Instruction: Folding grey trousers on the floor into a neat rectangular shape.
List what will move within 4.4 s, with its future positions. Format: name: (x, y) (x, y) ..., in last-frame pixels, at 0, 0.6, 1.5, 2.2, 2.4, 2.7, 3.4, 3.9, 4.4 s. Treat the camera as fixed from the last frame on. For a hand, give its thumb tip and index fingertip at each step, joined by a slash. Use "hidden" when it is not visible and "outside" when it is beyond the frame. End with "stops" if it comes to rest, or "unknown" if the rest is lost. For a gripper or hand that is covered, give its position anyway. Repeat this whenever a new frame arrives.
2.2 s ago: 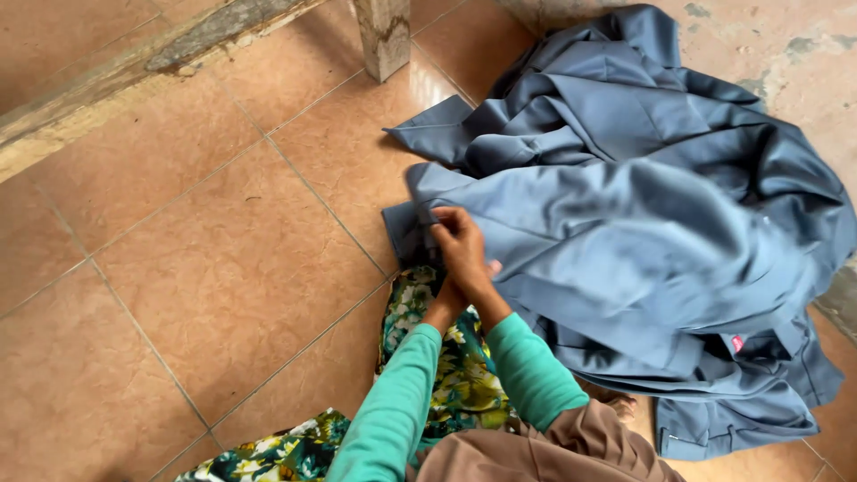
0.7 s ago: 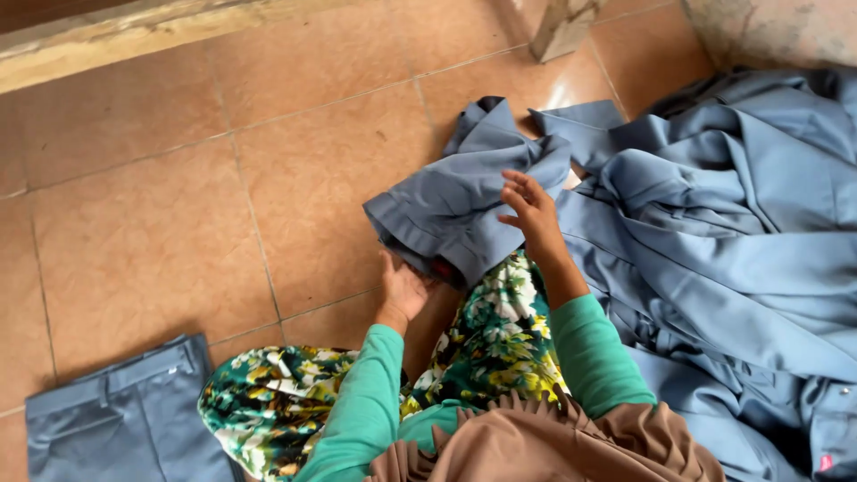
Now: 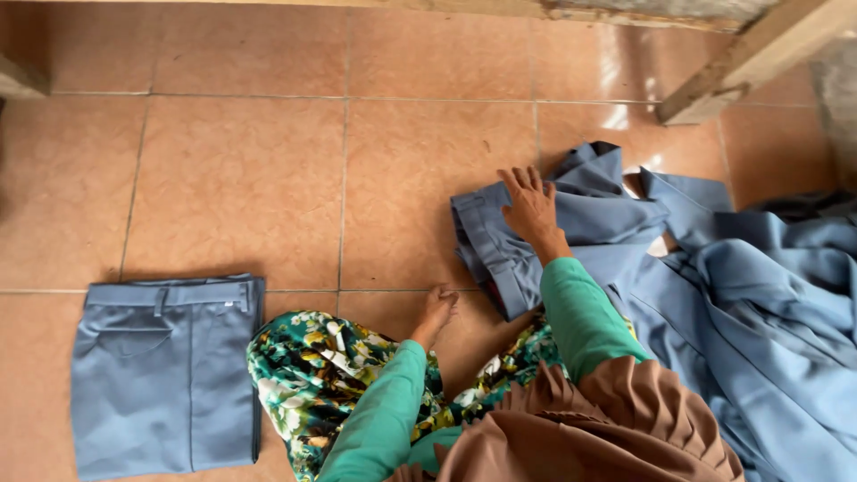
grey-blue trousers: (562, 221) (560, 238) (560, 222) (578, 232) (564, 252) (544, 264) (522, 263) (436, 197) (378, 246)
left hand: (456, 293)/(449, 287) (504, 350)/(495, 297) (479, 273)/(466, 260) (490, 294)/(472, 280) (482, 282)/(468, 276) (455, 271)/(441, 277) (432, 265)/(430, 244) (326, 187)/(335, 184) (228, 259)/(225, 266)
right hand: (505, 210)/(500, 172) (552, 338)/(545, 319) (500, 226)/(504, 217) (525, 241)/(532, 241) (525, 236)/(535, 228) (517, 249)/(529, 240) (550, 258)/(558, 249) (559, 195)/(551, 207) (411, 287)/(412, 291)

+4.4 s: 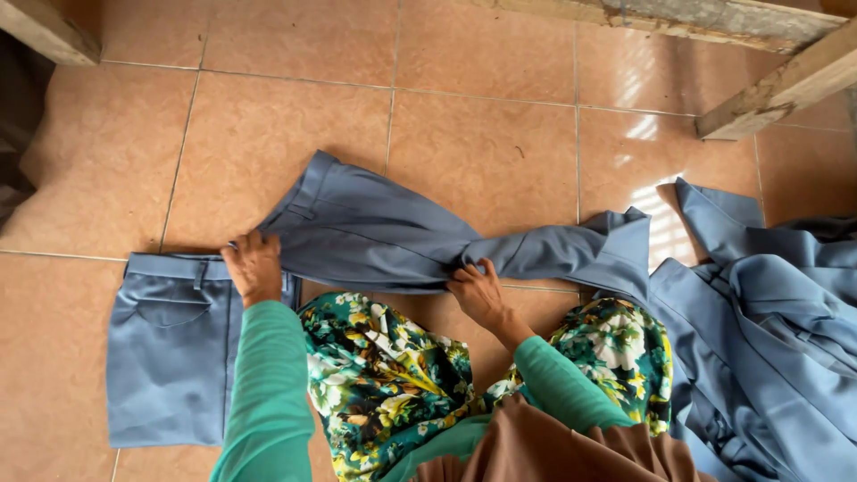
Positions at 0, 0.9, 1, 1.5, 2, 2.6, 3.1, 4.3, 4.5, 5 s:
grey-blue trousers: (422, 241) (405, 228) (397, 228) (338, 220) (350, 232) (355, 228) (356, 215) (346, 223) (349, 218) (362, 223)
left hand: (274, 241)/(270, 248) (348, 215)/(347, 231) (306, 212)/(318, 209) (185, 208)/(195, 215) (324, 251)/(288, 241) (410, 293)/(416, 261) (417, 279)/(414, 276) (382, 269)/(381, 271) (387, 261)/(386, 263) (410, 272)/(408, 269)
right hand: (452, 284)/(453, 288) (455, 313)/(457, 284) (470, 318)/(476, 292) (480, 254)/(472, 225) (502, 295)/(485, 275) (535, 276)/(542, 254) (567, 244)/(592, 224) (549, 269)/(567, 268) (539, 266)/(566, 270) (579, 258)/(602, 250)

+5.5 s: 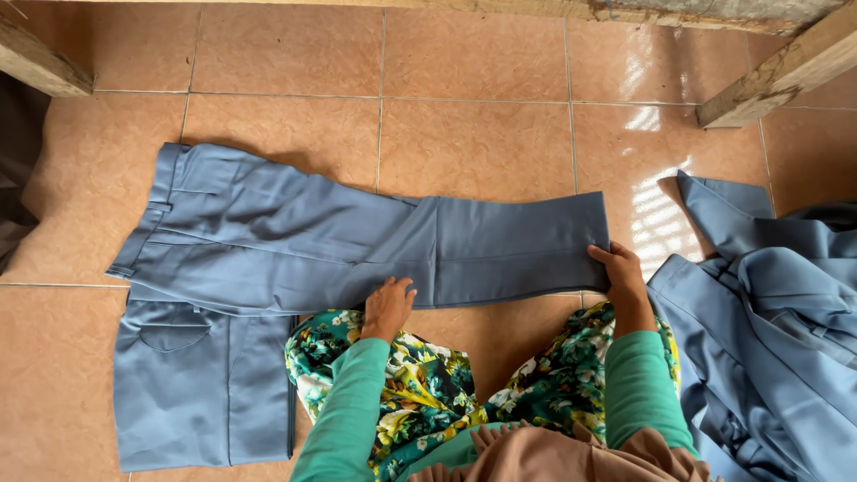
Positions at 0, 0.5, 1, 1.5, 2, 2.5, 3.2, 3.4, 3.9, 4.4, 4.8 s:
grey-blue trousers: (355, 244) (351, 238) (350, 235) (363, 247) (383, 238) (400, 247) (386, 236) (375, 230) (379, 231) (433, 231) (470, 244)
left hand: (415, 292)/(410, 284) (403, 207)/(410, 192) (396, 200)/(391, 197) (435, 269)/(428, 262) (450, 295)/(447, 290) (462, 322)/(461, 316) (497, 307)/(503, 307) (395, 266)/(412, 278) (386, 274)/(377, 261) (450, 296)/(447, 272) (529, 354)/(522, 331)
right hand: (589, 247)/(597, 240) (593, 257)/(605, 257) (601, 246)/(606, 252) (605, 248)/(615, 243) (646, 248)/(651, 240) (660, 256)/(664, 248) (515, 218)/(529, 194) (444, 249)/(450, 224) (520, 285)/(538, 269) (592, 263)/(599, 239) (563, 238)/(574, 212)

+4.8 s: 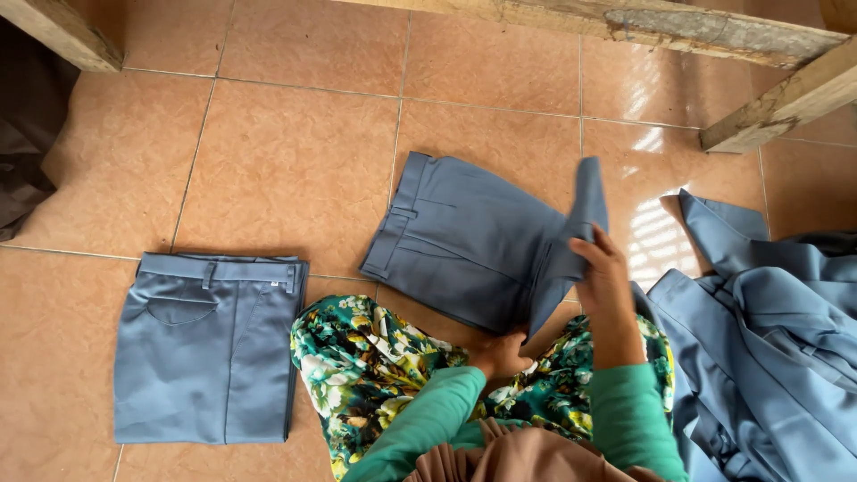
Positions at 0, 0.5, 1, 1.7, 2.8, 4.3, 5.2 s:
grey-blue trousers: (482, 245) (463, 239) (481, 237) (490, 250) (457, 236) (471, 244) (477, 254)
left hand: (531, 360)/(524, 338) (463, 303)/(459, 308) (410, 254)/(402, 253) (427, 289)/(402, 275) (502, 245)/(485, 214) (385, 282)/(380, 285) (453, 299)/(435, 309)
right hand: (575, 244)/(588, 220) (478, 295)/(484, 265) (521, 302)/(511, 274) (516, 322)/(522, 281) (495, 298)/(497, 288) (535, 324)/(534, 326) (522, 340)/(523, 335)

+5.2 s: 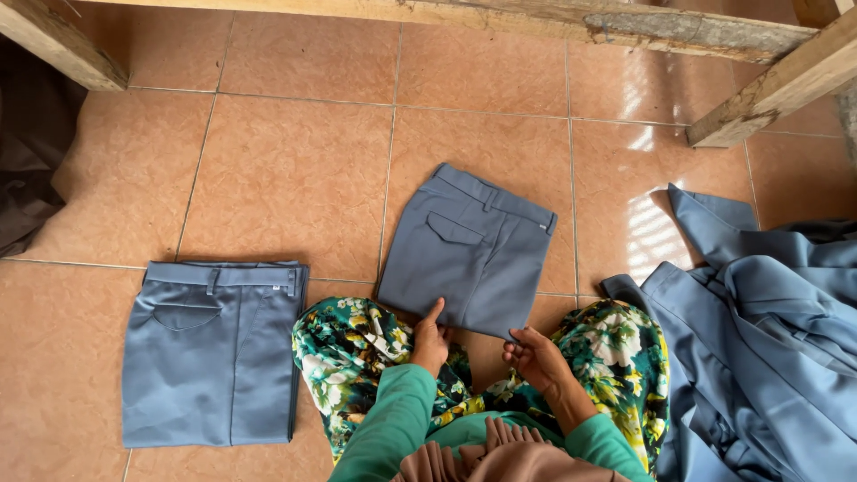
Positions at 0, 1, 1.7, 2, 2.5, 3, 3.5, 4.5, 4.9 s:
grey-blue trousers: (469, 252) (348, 278) (242, 340) (247, 339) (230, 347) stops
left hand: (445, 294)/(429, 306) (259, 318)/(237, 306) (211, 414)/(204, 427) (227, 416)/(211, 429) (218, 318)/(172, 317) (287, 267)/(257, 259) (378, 250)/(354, 236) (620, 285)/(612, 261) (691, 363)/(700, 338)
right hand: (514, 331)/(515, 327) (397, 210)/(404, 204) (281, 274)/(300, 262) (287, 271)/(303, 257) (254, 296)/(251, 263) (303, 268)/(311, 234) (401, 256)/(414, 226) (634, 286)/(659, 273) (765, 391)/(829, 368)

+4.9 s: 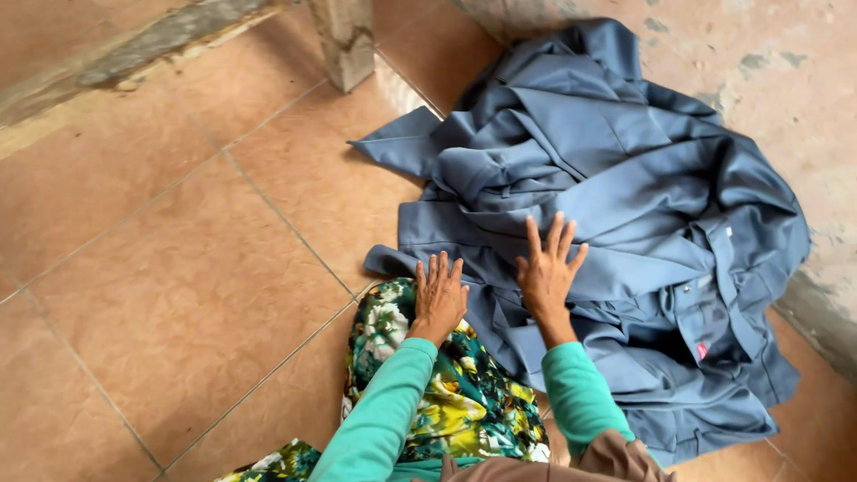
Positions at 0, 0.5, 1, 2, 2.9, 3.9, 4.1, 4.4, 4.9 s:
grey-blue trousers: (616, 221) (594, 217) (503, 218) (433, 227) (289, 325) (261, 349) (261, 349) (146, 414) (131, 447)
left hand: (465, 288)/(457, 261) (499, 292)/(478, 267) (347, 191)/(340, 205) (370, 227)/(359, 240) (259, 433)/(272, 448) outside/(214, 460) (264, 459)/(250, 447) (174, 472)/(192, 474) outside
right hand: (521, 262)/(530, 219) (463, 228)/(459, 217) (445, 257)/(444, 223) (491, 309)/(508, 243) (280, 305)/(265, 277) (274, 362)/(278, 353) (257, 342)/(258, 335) (152, 352)/(142, 351) (152, 454)/(116, 459)

